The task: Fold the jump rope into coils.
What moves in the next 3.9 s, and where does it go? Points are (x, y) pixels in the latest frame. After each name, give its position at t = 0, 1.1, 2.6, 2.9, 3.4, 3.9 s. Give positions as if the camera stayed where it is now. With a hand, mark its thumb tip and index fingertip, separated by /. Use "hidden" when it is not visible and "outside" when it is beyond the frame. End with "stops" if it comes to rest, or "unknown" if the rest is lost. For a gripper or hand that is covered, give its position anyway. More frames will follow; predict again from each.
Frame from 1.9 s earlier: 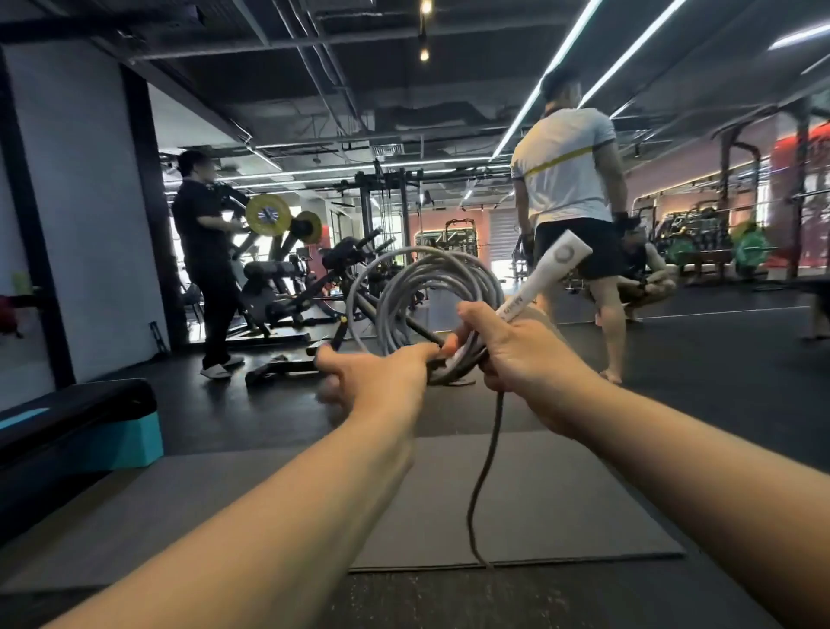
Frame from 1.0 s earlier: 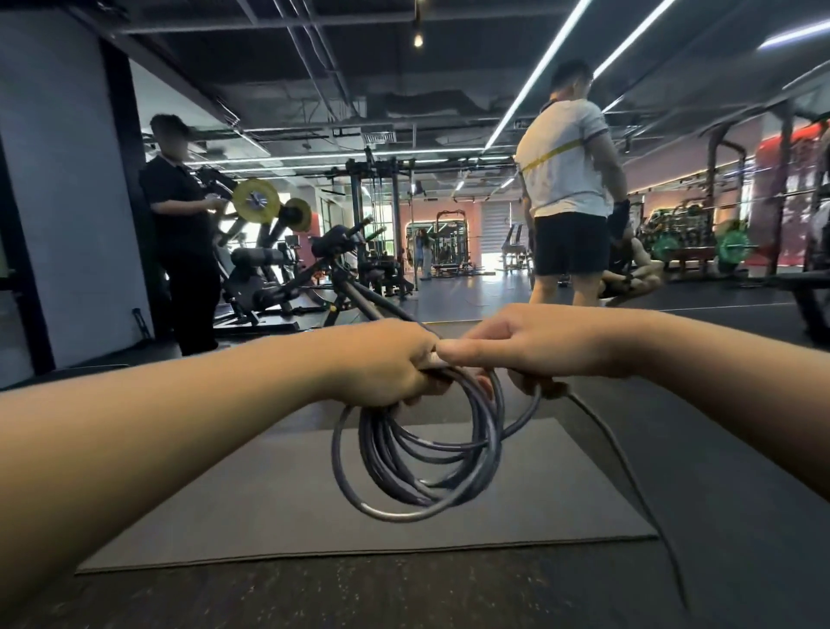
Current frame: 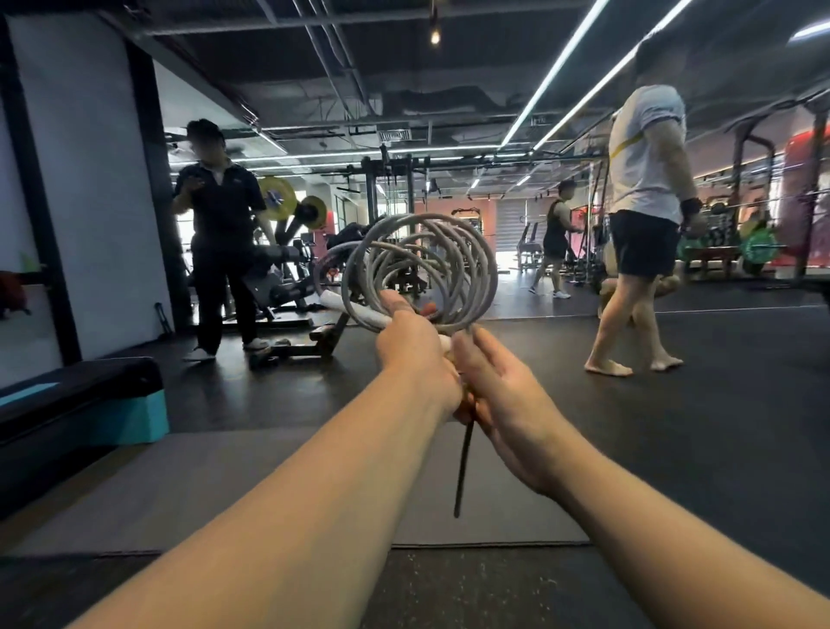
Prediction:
gray jump rope with white handle: (415, 279) (420, 364) (440, 430) (428, 386) (440, 362) (370, 412)
left hand: (399, 286)/(448, 305) (452, 340)/(483, 234) (503, 355)/(494, 364) (449, 305)/(450, 317) (431, 296)/(429, 300) (358, 373)/(362, 314)
right hand: (455, 329)/(429, 326) (439, 333)/(446, 311) (447, 399)/(434, 213) (469, 337)/(467, 260) (450, 340)/(463, 364) (389, 386)/(412, 399)

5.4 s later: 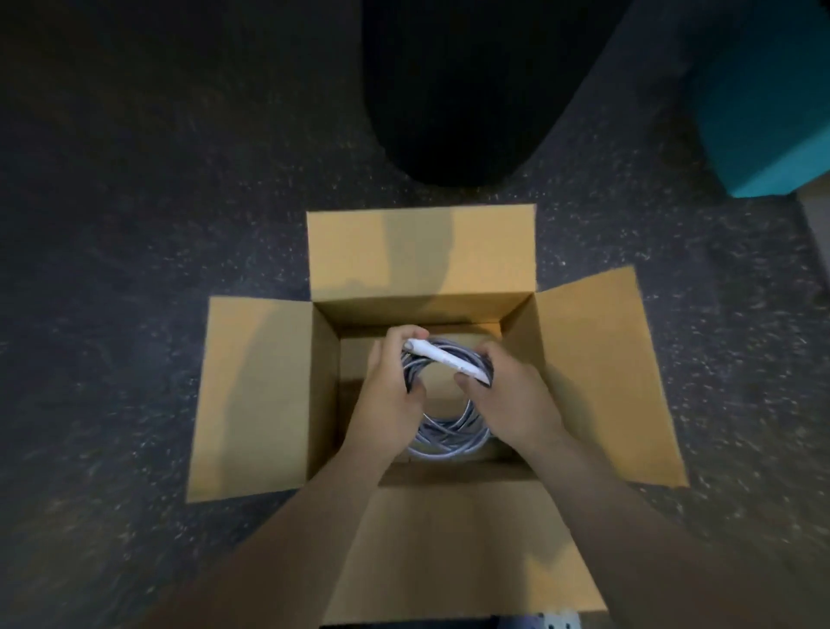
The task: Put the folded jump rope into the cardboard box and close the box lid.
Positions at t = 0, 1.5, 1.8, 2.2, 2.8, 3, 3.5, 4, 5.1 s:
gray jump rope with white handle: (446, 396) (406, 373) (406, 373) (406, 373) (406, 373) (406, 373) (406, 373) hidden hidden
brown cardboard box: (434, 396) (425, 381) (428, 382) (431, 387) (426, 387) (425, 387) (424, 352) (429, 381) (433, 381)
left hand: (415, 384)/(431, 339) (258, 359)/(217, 353) (408, 371)/(380, 334) (398, 413)/(389, 351) (468, 616)/(431, 444) (408, 604)/(444, 466) (412, 423)/(417, 374) (414, 406)/(414, 328) (411, 391)/(412, 353)
right hand: (460, 372)/(467, 364) (573, 346)/(626, 329) (456, 384)/(482, 335) (476, 410)/(467, 357) (444, 339)/(438, 268) (434, 335)/(427, 218) (432, 280)/(445, 198) (458, 405)/(450, 351) (454, 394)/(449, 357)

